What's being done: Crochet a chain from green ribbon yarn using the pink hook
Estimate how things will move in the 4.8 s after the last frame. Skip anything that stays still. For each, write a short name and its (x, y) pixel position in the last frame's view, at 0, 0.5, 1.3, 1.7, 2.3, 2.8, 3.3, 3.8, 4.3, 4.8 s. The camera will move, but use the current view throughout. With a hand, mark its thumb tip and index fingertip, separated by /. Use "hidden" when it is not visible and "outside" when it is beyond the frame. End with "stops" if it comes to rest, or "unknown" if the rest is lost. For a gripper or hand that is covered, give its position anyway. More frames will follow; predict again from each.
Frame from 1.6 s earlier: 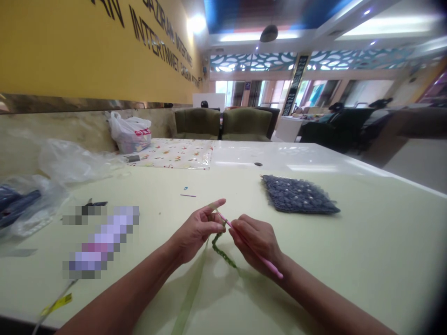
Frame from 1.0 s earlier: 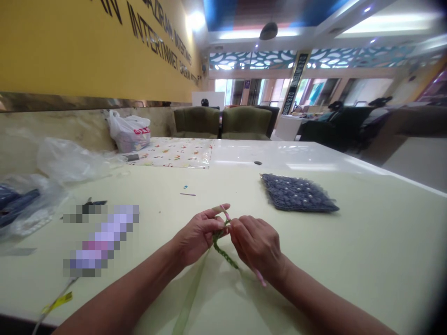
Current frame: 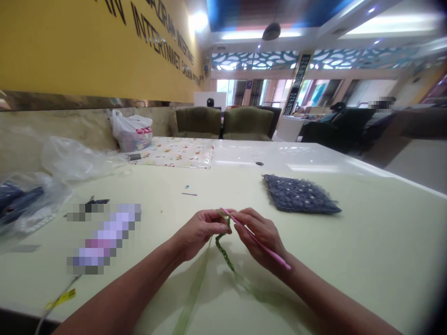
pink crochet hook: (255, 239) (253, 240) (241, 247) (248, 249) (256, 235) (255, 237) (248, 244) (245, 244) (255, 240) (255, 238)
green ribbon yarn chain: (221, 248) (219, 237) (226, 248) (217, 250) (216, 242) (217, 240) (226, 250) (227, 250) (210, 241) (226, 251)
left hand: (230, 230)/(239, 214) (223, 219)/(231, 209) (231, 224)/(226, 203) (222, 223)/(228, 205) (220, 218)/(226, 202) (223, 221)/(224, 197) (231, 226)/(222, 199) (230, 225)/(231, 206) (214, 217)/(223, 200) (231, 229)/(241, 215)
right hand: (238, 225)/(226, 215) (237, 226)/(224, 218) (234, 225)/(231, 228) (234, 230)/(234, 238) (238, 224)/(240, 234) (237, 227)/(240, 237) (234, 228)/(237, 238) (235, 226)/(236, 236) (238, 229)/(238, 238) (237, 224)/(225, 216)

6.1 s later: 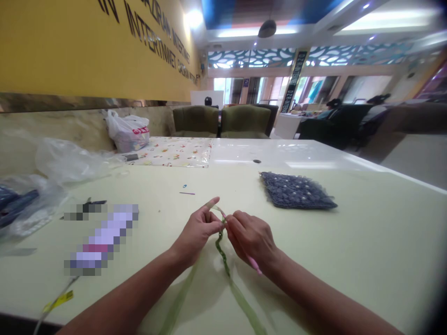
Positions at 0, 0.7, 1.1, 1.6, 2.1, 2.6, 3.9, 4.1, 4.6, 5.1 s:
pink crochet hook: (241, 244) (250, 245) (249, 234) (254, 233) (248, 241) (243, 249) (255, 234) (251, 239) (243, 242) (248, 247)
green ribbon yarn chain: (220, 249) (210, 243) (222, 252) (225, 237) (227, 254) (226, 260) (230, 237) (228, 242) (216, 254) (218, 250)
left hand: (227, 224)/(221, 199) (211, 215)/(221, 198) (228, 230)/(236, 213) (220, 212)/(222, 197) (229, 230)/(218, 194) (224, 228)/(229, 206) (220, 217)/(226, 207) (226, 220)/(224, 197) (230, 226)/(219, 196) (219, 222)/(227, 201)
right hand: (231, 223)/(231, 232) (235, 229)/(236, 238) (233, 223)/(222, 214) (236, 219)/(227, 215) (229, 227)/(222, 226) (232, 229)/(236, 241) (238, 219)/(229, 218) (233, 223)/(223, 221) (230, 224)/(231, 230) (232, 230)/(239, 243)

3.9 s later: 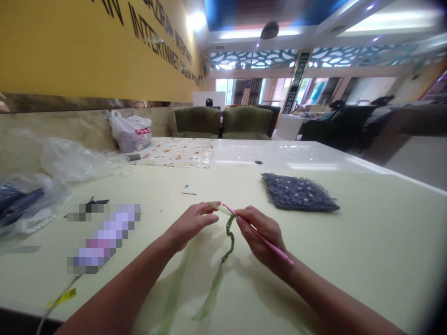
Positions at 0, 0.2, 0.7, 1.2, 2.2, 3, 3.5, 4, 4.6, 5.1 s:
pink crochet hook: (257, 234) (252, 240) (245, 242) (250, 248) (263, 229) (250, 242) (242, 242) (251, 246) (252, 236) (271, 222)
green ribbon yarn chain: (232, 237) (230, 242) (218, 254) (219, 250) (231, 227) (220, 256) (227, 252) (220, 243) (228, 253) (237, 226)
left hand: (222, 217)/(228, 207) (228, 220)/(226, 197) (232, 226)/(221, 197) (221, 223)/(228, 202) (223, 216)/(228, 206) (228, 230)/(220, 196) (229, 225)/(226, 202) (216, 219)/(223, 198) (232, 233)/(239, 217) (224, 222)/(232, 212)
right hand: (240, 219)/(231, 218) (234, 224)/(225, 221) (232, 225)/(232, 231) (234, 230)/(241, 243) (244, 215)/(235, 214) (233, 228)/(225, 224) (234, 223)/(234, 230) (235, 229)/(238, 240) (236, 222)/(226, 214) (253, 208)/(246, 213)

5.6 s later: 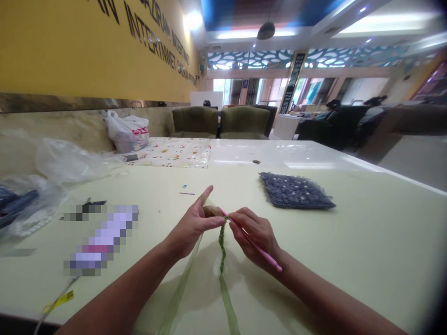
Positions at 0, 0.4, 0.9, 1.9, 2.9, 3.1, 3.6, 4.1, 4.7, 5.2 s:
pink crochet hook: (251, 242) (247, 244) (239, 243) (252, 235) (251, 237) (250, 241) (245, 248) (252, 244) (256, 235) (255, 234)
green ribbon yarn chain: (223, 248) (219, 260) (220, 254) (218, 254) (226, 251) (213, 262) (217, 264) (206, 247) stops
left hand: (225, 218)/(211, 188) (228, 230)/(214, 193) (227, 222)/(219, 199) (228, 230)/(235, 208) (226, 224)/(215, 191) (226, 233)/(215, 191) (225, 228)/(227, 203) (211, 216)/(221, 195) (210, 215)/(223, 197) (220, 225)/(230, 204)
right hand: (233, 224)/(224, 221) (231, 228)/(223, 224) (232, 223)/(232, 232) (233, 223)/(224, 217) (233, 223)/(223, 218) (230, 229)/(221, 228) (232, 226)/(234, 236) (235, 229)/(238, 240) (237, 223)/(240, 234) (237, 221)/(236, 227)

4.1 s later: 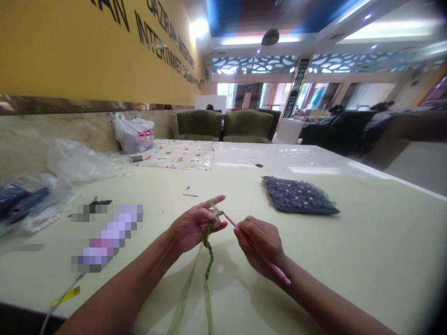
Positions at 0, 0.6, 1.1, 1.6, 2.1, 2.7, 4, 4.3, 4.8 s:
pink crochet hook: (255, 247) (259, 238) (257, 237) (269, 238) (265, 240) (253, 240) (257, 238) (253, 240) (248, 245)
green ribbon yarn chain: (209, 248) (209, 245) (210, 248) (215, 248) (215, 248) (214, 262) (225, 260) (222, 248) (220, 259)
left hand: (215, 218)/(224, 198) (214, 217)/(226, 199) (223, 227)/(234, 206) (223, 224)/(230, 202) (225, 224)/(228, 195) (231, 237)/(223, 196) (233, 235)/(240, 222) (230, 224)/(236, 213) (232, 226)/(233, 210)
right hand: (238, 231)/(241, 242) (241, 226)/(243, 236) (240, 223)/(239, 229) (248, 224)/(241, 233) (243, 225)/(239, 236) (234, 230)/(233, 238) (238, 223)/(227, 214) (235, 226)/(224, 218) (234, 227)/(227, 223)

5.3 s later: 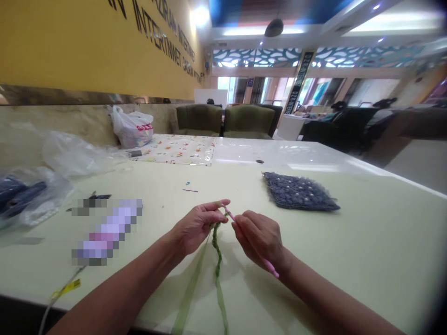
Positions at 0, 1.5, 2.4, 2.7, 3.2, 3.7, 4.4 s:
pink crochet hook: (251, 242) (257, 234) (252, 236) (247, 238) (251, 241) (257, 232) (260, 230)
green ribbon yarn chain: (217, 248) (210, 236) (226, 249) (227, 254) (223, 247) (215, 238) (228, 236)
left hand: (228, 218)/(232, 203) (220, 211)/(225, 195) (230, 222)/(234, 206) (232, 219)/(232, 204) (227, 215)/(231, 203) (222, 212)/(227, 198) (221, 208)/(225, 197)
right hand: (236, 223)/(237, 232) (239, 223)/(236, 228) (235, 222)/(226, 217) (235, 221)/(229, 221) (237, 223)/(234, 225) (239, 221)/(234, 224) (242, 217)/(232, 210)

